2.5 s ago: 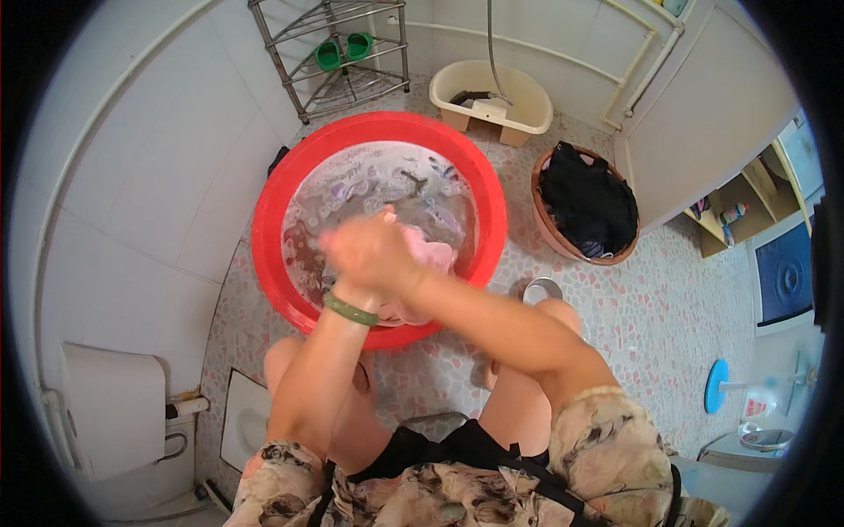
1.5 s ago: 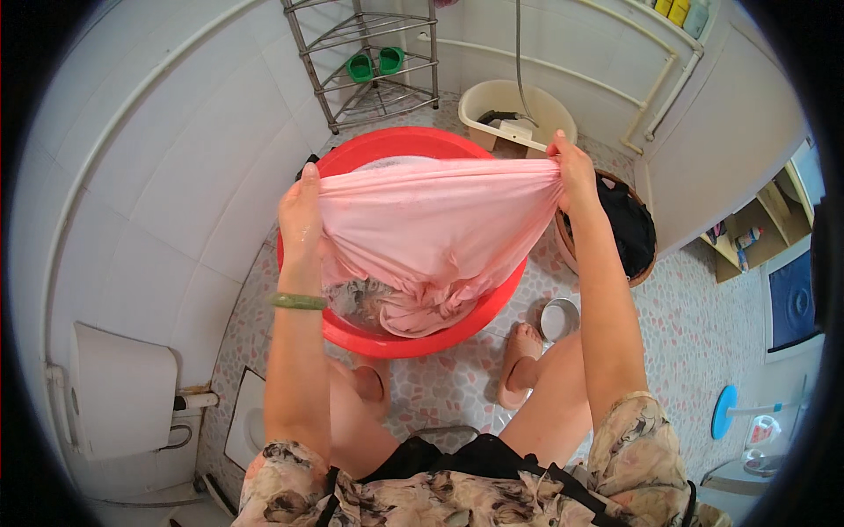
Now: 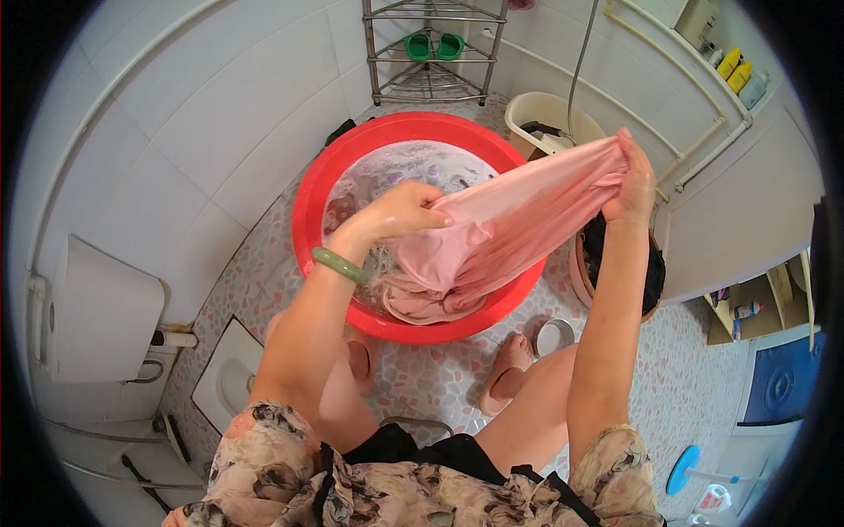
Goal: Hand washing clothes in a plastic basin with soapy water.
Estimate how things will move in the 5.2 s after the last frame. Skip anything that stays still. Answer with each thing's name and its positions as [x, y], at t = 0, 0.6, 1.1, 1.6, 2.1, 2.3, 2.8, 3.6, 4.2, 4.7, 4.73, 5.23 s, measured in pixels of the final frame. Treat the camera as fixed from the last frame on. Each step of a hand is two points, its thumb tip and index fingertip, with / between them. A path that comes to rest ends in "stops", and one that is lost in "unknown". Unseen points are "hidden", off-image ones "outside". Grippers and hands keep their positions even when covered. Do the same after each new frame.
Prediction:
pink garment: [485, 231] [461, 217] [451, 229] [470, 252] [470, 280] [449, 275] [457, 268] [442, 278] [440, 263] [418, 282] [414, 283] [444, 277]
metal ladle cup with red handle: [554, 337] [554, 337] [554, 337] [554, 337] [554, 337] [550, 336] [580, 271] [507, 258] [578, 292] [524, 270] [517, 269] [516, 269]
left hand: [447, 225]/[445, 218] [412, 151]/[426, 156] [417, 156]/[430, 161] [465, 202]/[480, 199] [456, 240]/[468, 239] [422, 241]/[432, 241] [444, 230]/[451, 224] [461, 238]/[470, 237] [397, 198]/[408, 192] [495, 278]/[496, 272] [490, 284]/[491, 279] [449, 239]/[455, 236]
right hand: [625, 129]/[619, 132] [600, 142]/[592, 147] [514, 209]/[516, 211] [529, 205]/[527, 212] [592, 342]/[594, 346] [546, 363]/[543, 367] [590, 300]/[589, 304] [533, 264]/[536, 267] [577, 321]/[572, 323] [538, 291]/[539, 293] stops

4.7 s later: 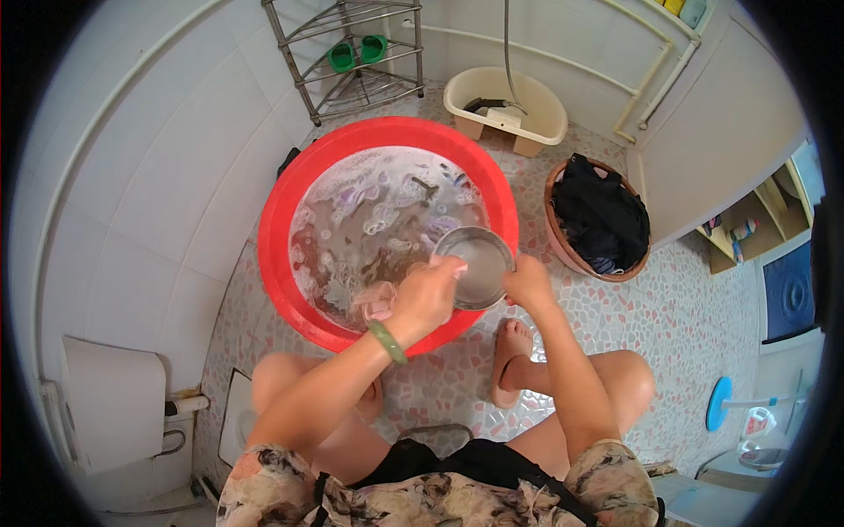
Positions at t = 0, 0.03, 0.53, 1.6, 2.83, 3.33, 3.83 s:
pink garment: [377, 302] [376, 303] [407, 287] [403, 274] [440, 270] [428, 270] [415, 297]
metal ladle cup with red handle: [475, 266] [467, 267] [473, 263] [541, 303] stops
left hand: [455, 277]/[456, 270] [453, 284]/[453, 278] [402, 247]/[408, 242] [384, 226]/[394, 226] [424, 211]/[436, 212] [387, 222]/[395, 230] [376, 233]/[383, 243]
right hand: [510, 275]/[512, 277] [503, 275]/[506, 276] [506, 276]/[507, 278] [517, 236]/[513, 237] [419, 178]/[430, 192] [358, 247]/[375, 254] [353, 232]/[365, 237]

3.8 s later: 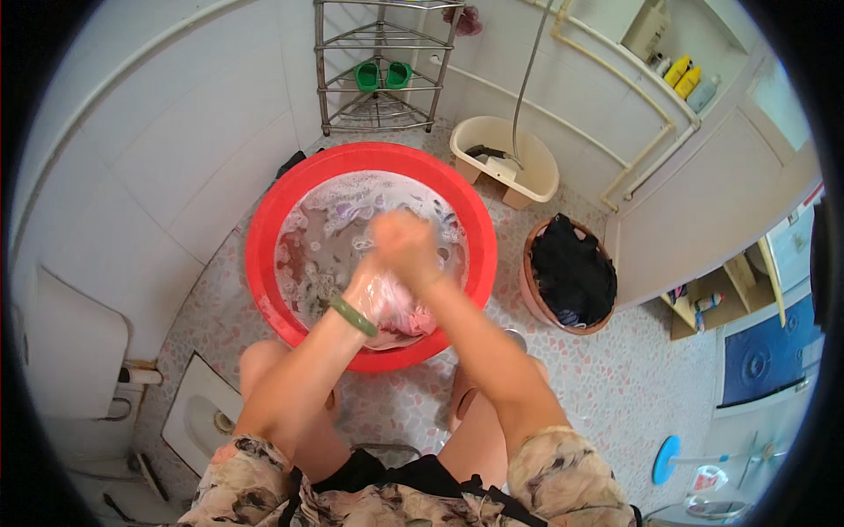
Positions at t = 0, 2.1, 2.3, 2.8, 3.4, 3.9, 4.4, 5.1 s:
pink garment: [409, 314] [430, 298] [387, 321] [408, 306] [423, 294] [420, 268] [416, 263] [411, 257]
left hand: [385, 249]/[390, 260] [369, 243]/[372, 244] [370, 256]/[372, 259] [385, 250]/[403, 254] [363, 239]/[384, 238] [368, 218]/[383, 230] [359, 191]/[362, 191] [345, 180]/[350, 174]
right hand: [368, 243]/[376, 250] [360, 232]/[363, 236] [351, 230]/[358, 234] [396, 220]/[401, 228] [346, 249]/[353, 255] [466, 201]/[460, 209] [488, 195]/[470, 214] [504, 192]/[493, 220]

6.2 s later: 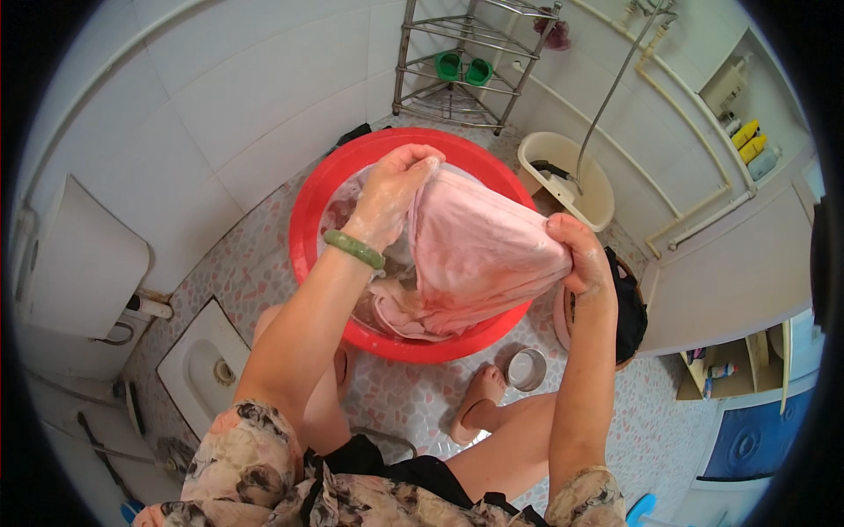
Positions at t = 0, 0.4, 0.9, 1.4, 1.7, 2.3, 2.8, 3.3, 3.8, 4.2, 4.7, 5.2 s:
pink garment: [472, 257] [458, 257] [498, 256] [523, 252] [529, 257] [516, 257] [472, 212] [475, 274] [502, 272] [539, 235] [512, 275] [490, 260]
left hand: [434, 161]/[439, 158] [433, 162]/[440, 159] [539, 324]/[544, 322] [472, 270]/[480, 267] [484, 269]/[485, 273] [513, 271]/[525, 251] [509, 212]/[512, 216] [490, 221]/[498, 224] [521, 234]/[523, 230] [506, 251]/[506, 243] [514, 228]/[512, 234] [482, 203]/[487, 208]
right hand: [552, 225]/[551, 228] [531, 238]/[528, 238] [517, 213]/[515, 197] [516, 232]/[537, 197] [554, 221]/[557, 198] [558, 200]/[540, 190] [480, 239]/[480, 222] [496, 258]/[502, 257] [565, 214]/[539, 214] [569, 219]/[563, 203] [551, 245]/[534, 224] [517, 249]/[514, 254]

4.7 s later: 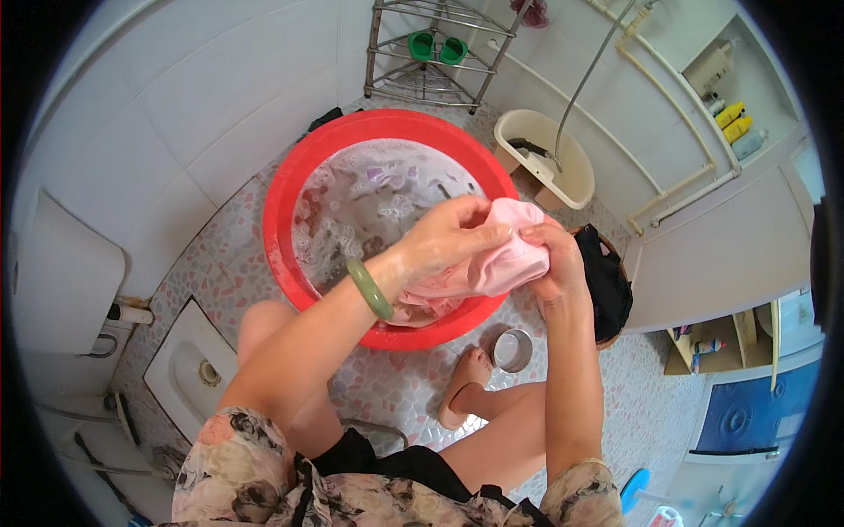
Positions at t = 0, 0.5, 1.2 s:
pink garment: [494, 261] [471, 245] [475, 244]
left hand: [495, 212]/[494, 218] [460, 185]/[466, 190] [479, 219]/[480, 226]
right hand: [534, 228]/[516, 206] [499, 233]/[495, 238] [518, 211]/[507, 207]

